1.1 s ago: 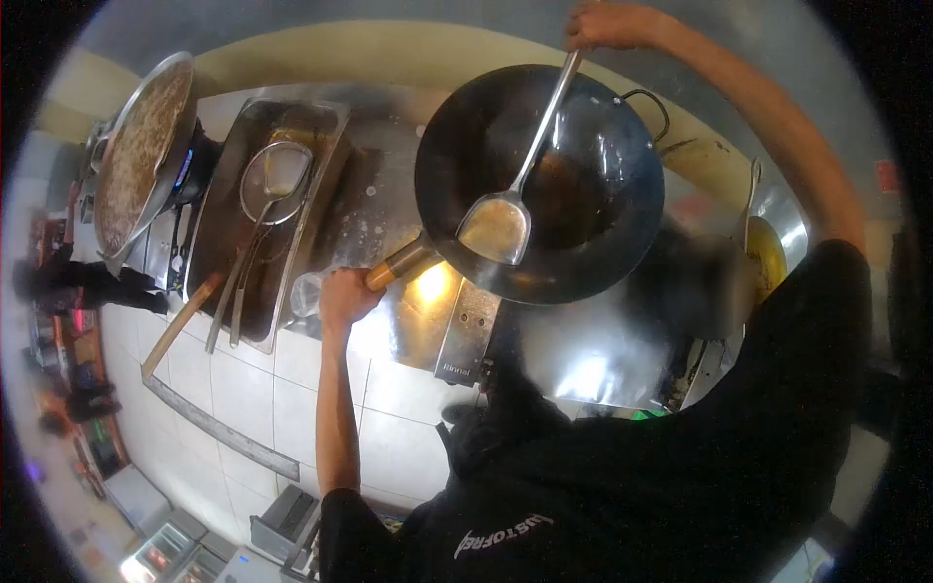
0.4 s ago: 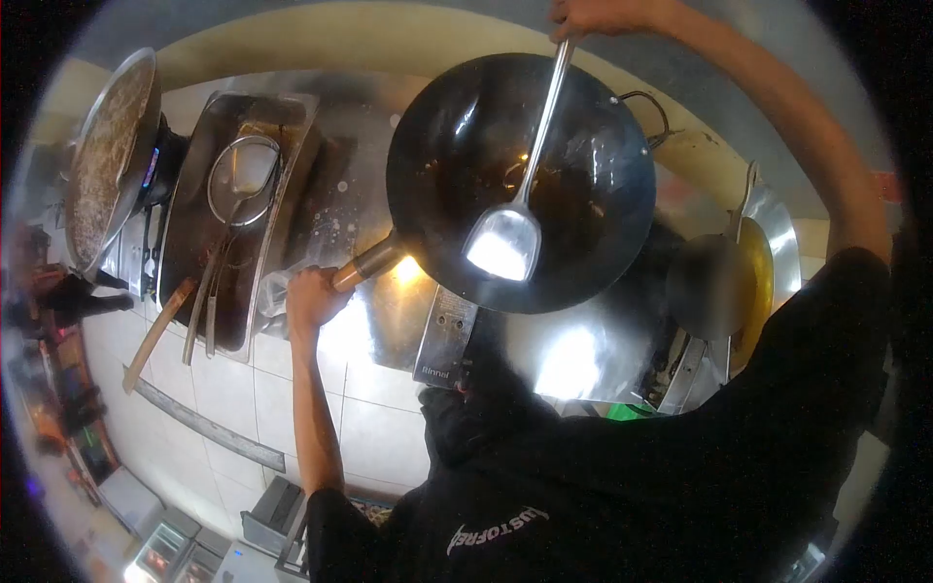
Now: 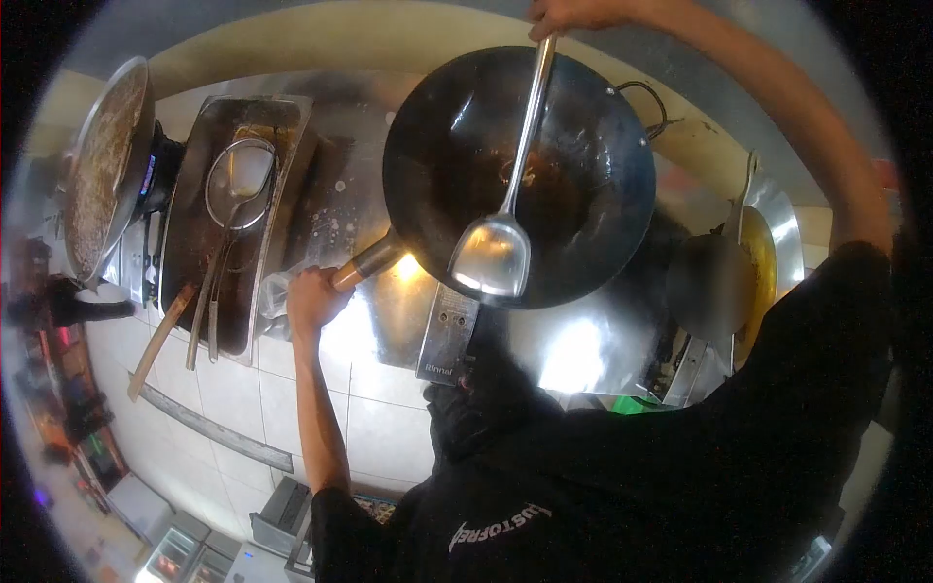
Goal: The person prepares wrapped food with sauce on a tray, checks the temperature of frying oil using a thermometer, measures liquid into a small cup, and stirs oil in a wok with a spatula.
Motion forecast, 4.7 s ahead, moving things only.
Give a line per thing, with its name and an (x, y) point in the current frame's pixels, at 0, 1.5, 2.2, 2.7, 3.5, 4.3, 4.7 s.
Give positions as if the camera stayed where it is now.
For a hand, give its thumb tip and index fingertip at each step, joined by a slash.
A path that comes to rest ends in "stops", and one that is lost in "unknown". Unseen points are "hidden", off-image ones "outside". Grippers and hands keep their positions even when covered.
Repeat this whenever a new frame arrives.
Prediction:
black wok with wooden handle: (519, 178) (519, 198) (470, 273) (415, 352) (406, 289) (418, 257) (435, 250)
long metal spatula: (519, 172) (518, 261) (463, 291) (385, 334) (422, 268) (516, 269) (470, 282)
crumpled clear plastic bag: (276, 297) (296, 335) (390, 434) (468, 520) (539, 507) (394, 444) (338, 411)
left hand: (348, 285)/(340, 272) (371, 331)/(362, 319) (403, 399)/(401, 396) (482, 478)/(488, 472) (521, 464)/(525, 477) (372, 380)/(364, 388) (346, 359)/(354, 363)
right hand: (554, 36)/(549, 29) (578, 345)/(590, 313) (500, 359)/(511, 350) (416, 393)/(430, 384) (405, 318)/(420, 301) (515, 336)/(545, 314) (493, 358)/(507, 343)

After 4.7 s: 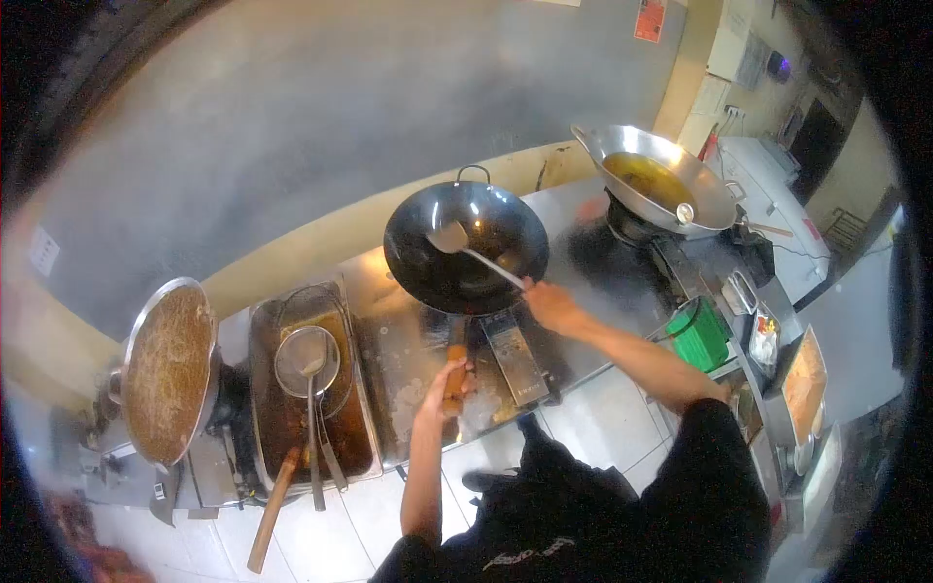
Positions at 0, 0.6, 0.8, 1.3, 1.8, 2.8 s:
black wok with wooden handle: (466, 249) (477, 240) (477, 241) (479, 237) stops
long metal spatula: (493, 265) (492, 231) (495, 230) (504, 230) (558, 220) (513, 173)
crumpled clear plastic bag: (475, 412) (469, 403) (468, 404) (421, 398) (377, 373) (368, 343)
left hand: (459, 356)/(466, 365) (463, 353)/(470, 364) (459, 353)/(468, 365) (439, 356)/(433, 367) (418, 339)/(407, 331) (402, 325)/(388, 304)
right hand: (534, 293)/(534, 285) (534, 260)/(534, 242) (536, 254)/(535, 237) (546, 251)/(539, 234) (587, 219)/(578, 208) (533, 139)/(520, 140)

